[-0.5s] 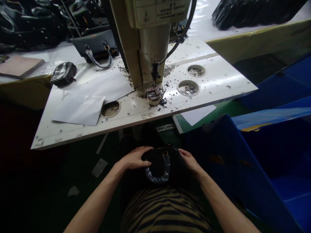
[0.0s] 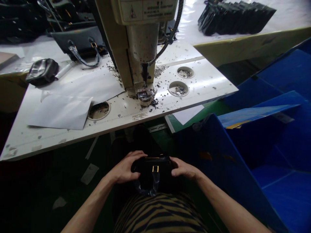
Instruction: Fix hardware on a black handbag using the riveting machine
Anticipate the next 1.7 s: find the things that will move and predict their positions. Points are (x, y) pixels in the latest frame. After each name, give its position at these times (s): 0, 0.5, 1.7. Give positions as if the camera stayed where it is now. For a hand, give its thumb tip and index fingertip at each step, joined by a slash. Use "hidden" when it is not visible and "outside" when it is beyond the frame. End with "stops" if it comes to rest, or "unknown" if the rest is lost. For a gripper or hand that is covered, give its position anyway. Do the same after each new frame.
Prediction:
black handbag with plastic-wrapped handles: (154, 173) (146, 175) (143, 173)
left hand: (140, 175)/(147, 156) (138, 174)/(142, 159) (146, 167)/(146, 153)
right hand: (172, 175)/(159, 161) (156, 179)/(148, 166) (147, 169)/(145, 163)

